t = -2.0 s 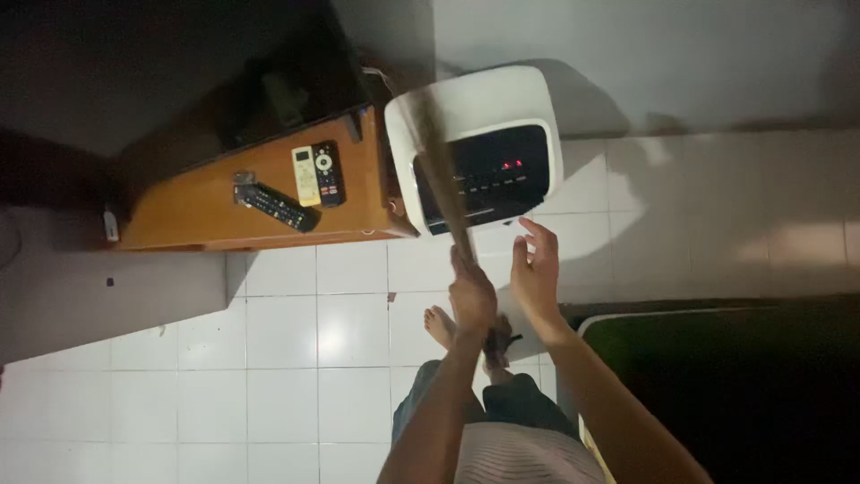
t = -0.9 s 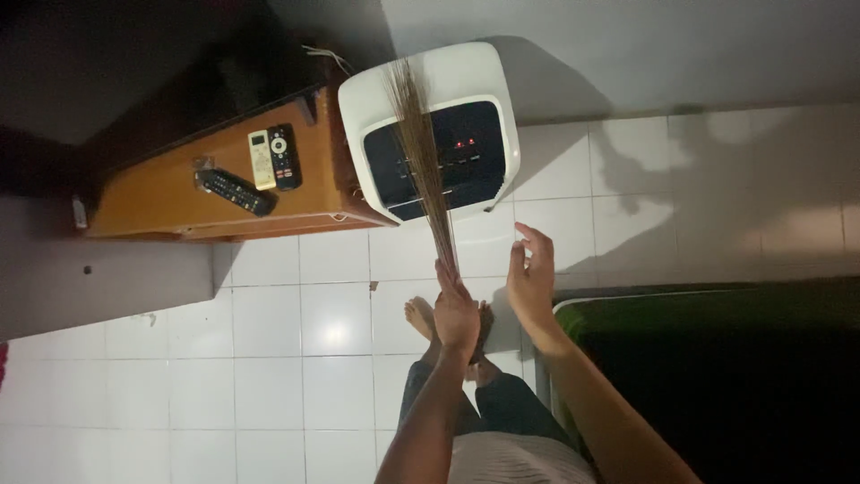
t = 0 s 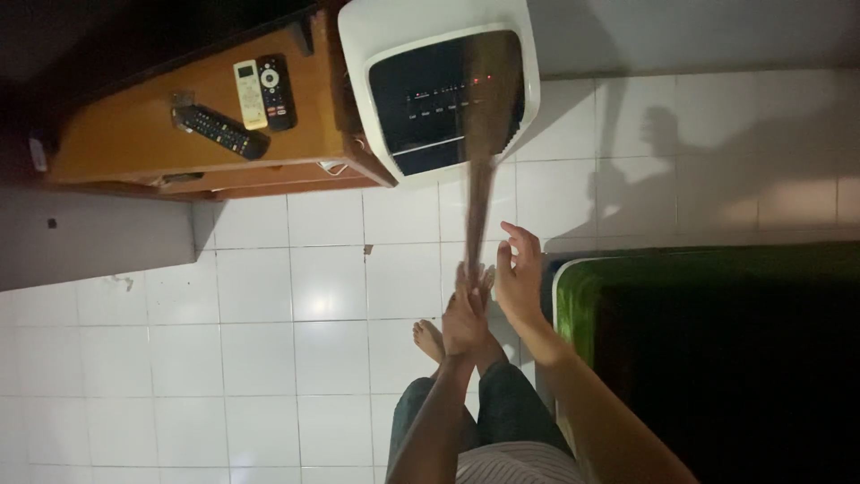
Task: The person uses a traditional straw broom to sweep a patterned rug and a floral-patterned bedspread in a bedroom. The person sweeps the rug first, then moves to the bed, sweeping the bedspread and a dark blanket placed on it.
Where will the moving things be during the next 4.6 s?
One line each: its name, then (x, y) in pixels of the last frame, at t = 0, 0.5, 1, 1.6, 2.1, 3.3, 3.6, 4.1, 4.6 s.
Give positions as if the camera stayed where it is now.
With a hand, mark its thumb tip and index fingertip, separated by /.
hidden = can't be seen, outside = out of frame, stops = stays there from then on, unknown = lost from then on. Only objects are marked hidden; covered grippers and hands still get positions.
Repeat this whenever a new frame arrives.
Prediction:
straw broom: (477, 208) (450, 224) (437, 240) (402, 252) (406, 250) (455, 210) (443, 173) (479, 153) (514, 183)
left hand: (475, 291)/(459, 264) (452, 301)/(438, 271) (431, 335)/(421, 301) (414, 333)/(400, 307) (418, 329)/(402, 303) (450, 270)/(452, 270) (447, 223)/(442, 203) (482, 204)/(473, 188) (504, 234)/(495, 212)
right hand: (507, 245)/(504, 223) (463, 249)/(469, 219) (454, 267)/(463, 235) (445, 272)/(452, 243) (443, 273)/(451, 245) (482, 225)/(487, 194) (494, 205)/(501, 174) (528, 180)/(535, 151) (556, 187)/(560, 160)

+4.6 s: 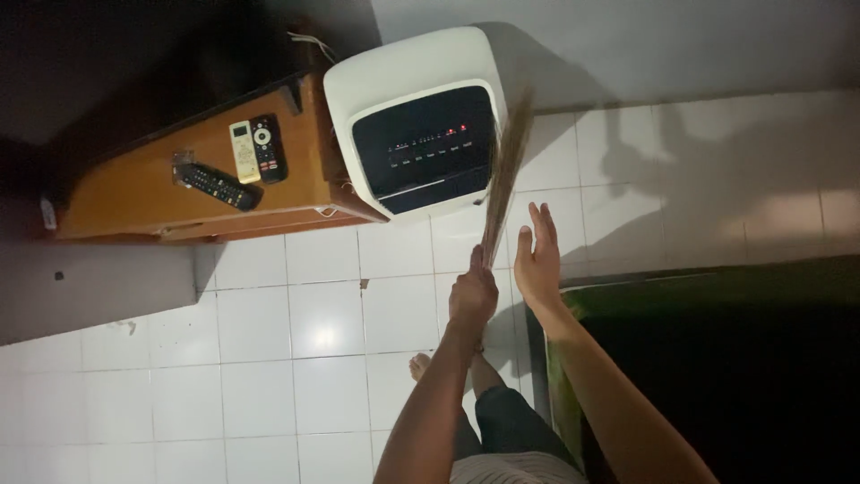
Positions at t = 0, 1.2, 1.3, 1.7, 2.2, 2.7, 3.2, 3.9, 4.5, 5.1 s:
straw broom: (494, 223) (354, 301) (325, 305) (237, 386) (182, 468) outside outside outside outside outside
left hand: (488, 272)/(479, 250) (369, 371)/(358, 343) (345, 377)/(331, 348) (276, 434)/(261, 408) outside/(222, 478) outside outside outside outside outside
right hand: (529, 229)/(532, 203) (382, 324)/(382, 293) (366, 337)/(365, 306) (311, 363)/(301, 336) (232, 423)/(212, 406) outside outside outside outside outside

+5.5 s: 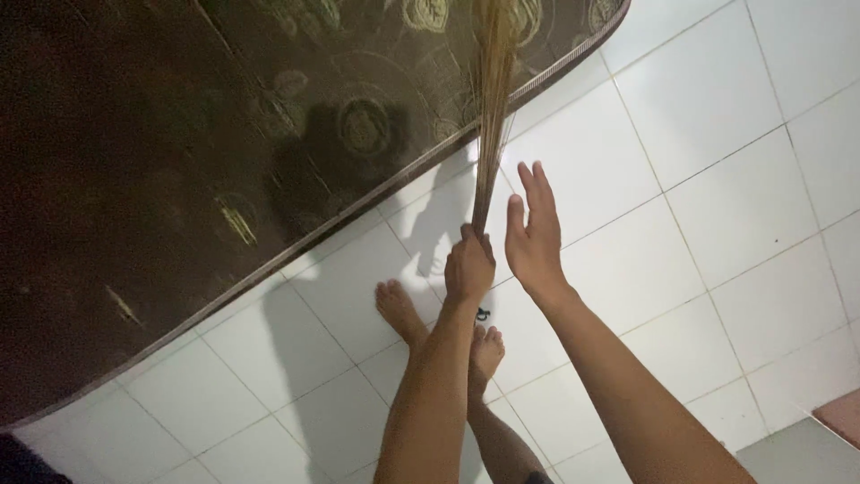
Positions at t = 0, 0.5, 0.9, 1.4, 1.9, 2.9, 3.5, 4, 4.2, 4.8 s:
straw broom: (486, 168) (533, 193) (437, 215) (474, 190) (468, 163) (488, 115) (453, 135) (479, 84) (427, 25) outside
left hand: (485, 236)/(476, 235) (401, 282)/(394, 290) (462, 266)/(455, 273) (494, 266)/(486, 271) (482, 235)/(472, 237) (457, 199)/(451, 203) (433, 196)/(429, 207) (475, 152)/(468, 156) (444, 108)/(445, 121) (419, 33)/(419, 42)
right hand: (522, 194)/(521, 163) (554, 220)/(558, 185) (562, 233)/(564, 196) (578, 243)/(583, 203) (568, 229)/(573, 191) (495, 170)/(504, 128) (446, 127)/(454, 88) (492, 29)/outside outside outside

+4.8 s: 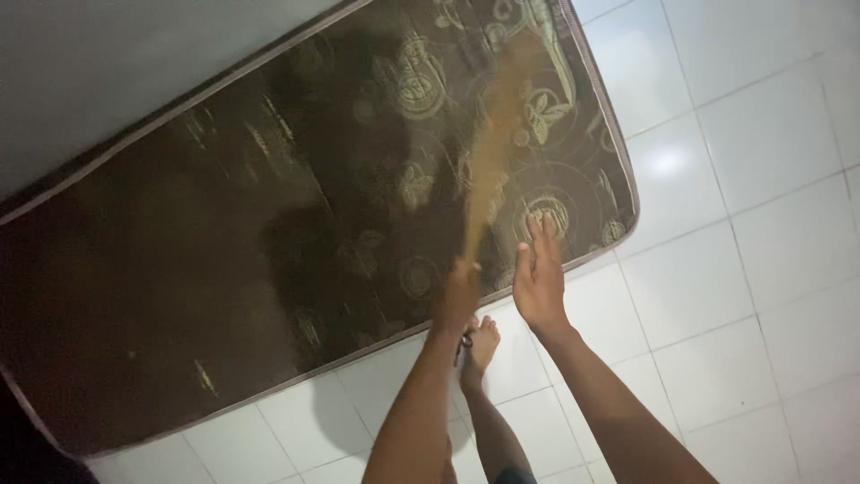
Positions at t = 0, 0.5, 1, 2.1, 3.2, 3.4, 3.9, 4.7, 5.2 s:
straw broom: (478, 204) (508, 200) (443, 168) (480, 113) (495, 209) (534, 269) (524, 311) (514, 379) (459, 387)
left hand: (475, 265)/(473, 260) (497, 232)/(498, 220) (447, 200)/(448, 207) (477, 161)/(470, 166) (482, 254)/(476, 260) (503, 311)/(498, 305) (497, 351)/(487, 335) (488, 417)/(480, 414) (457, 432)/(445, 418)
right hand: (525, 246)/(528, 214) (508, 225)/(512, 194) (500, 198)/(504, 167) (548, 187)/(558, 156) (585, 252)/(598, 223) (582, 272)/(595, 245) (579, 342)/(591, 315) (545, 413)/(555, 384) (500, 422)/(509, 392)

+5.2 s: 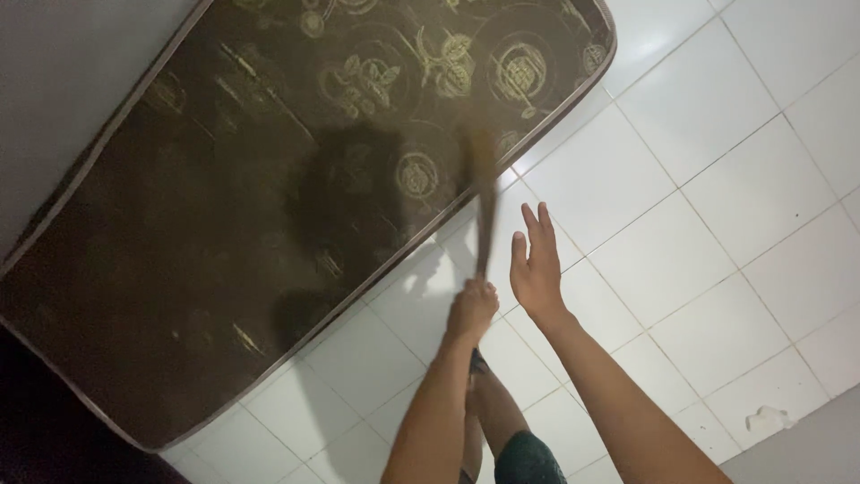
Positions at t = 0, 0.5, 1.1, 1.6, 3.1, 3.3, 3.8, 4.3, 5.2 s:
straw broom: (484, 249) (425, 292) (397, 334) (381, 340) (371, 387) (427, 377) (379, 355) (334, 332) (375, 302)
left hand: (493, 289)/(479, 286) (444, 324)/(442, 326) (416, 359)/(414, 362) (404, 379)/(409, 378) (396, 408)/(397, 405) (428, 409)/(423, 403) (382, 385)/(389, 387) (355, 349)/(360, 352) (366, 344)/(373, 342)
right hand: (523, 234)/(525, 205) (494, 295)/(495, 264) (459, 347)/(459, 313) (432, 382)/(429, 347) (422, 449)/(416, 417) (413, 423)/(409, 391) (384, 385)/(383, 354) (363, 358)/(364, 327) (341, 331)/(337, 303)

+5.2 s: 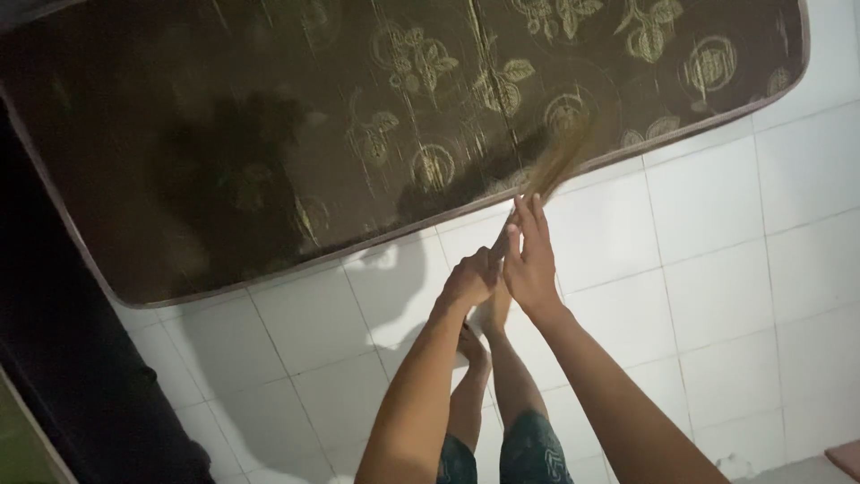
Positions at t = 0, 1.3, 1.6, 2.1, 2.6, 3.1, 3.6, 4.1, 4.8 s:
straw broom: (517, 222) (563, 177) (437, 127) (458, 101) (466, 103) (414, 79) (399, 69) (402, 60) (451, 79)
left hand: (494, 261)/(489, 264) (516, 229)/(513, 229) (460, 164)/(463, 170) (492, 153)/(486, 152) (459, 151)/(475, 143) (430, 111)/(438, 135) (431, 65)/(429, 94) (414, 75)/(405, 93) (402, 80)/(397, 83)
right hand: (515, 229)/(518, 198) (518, 133)/(520, 104) (527, 110)/(526, 79) (508, 89)/(507, 61) (499, 100)/(499, 72) (418, 115)/(429, 93) (419, 127)/(433, 99) (430, 134)/(438, 130) (470, 136)/(489, 119)

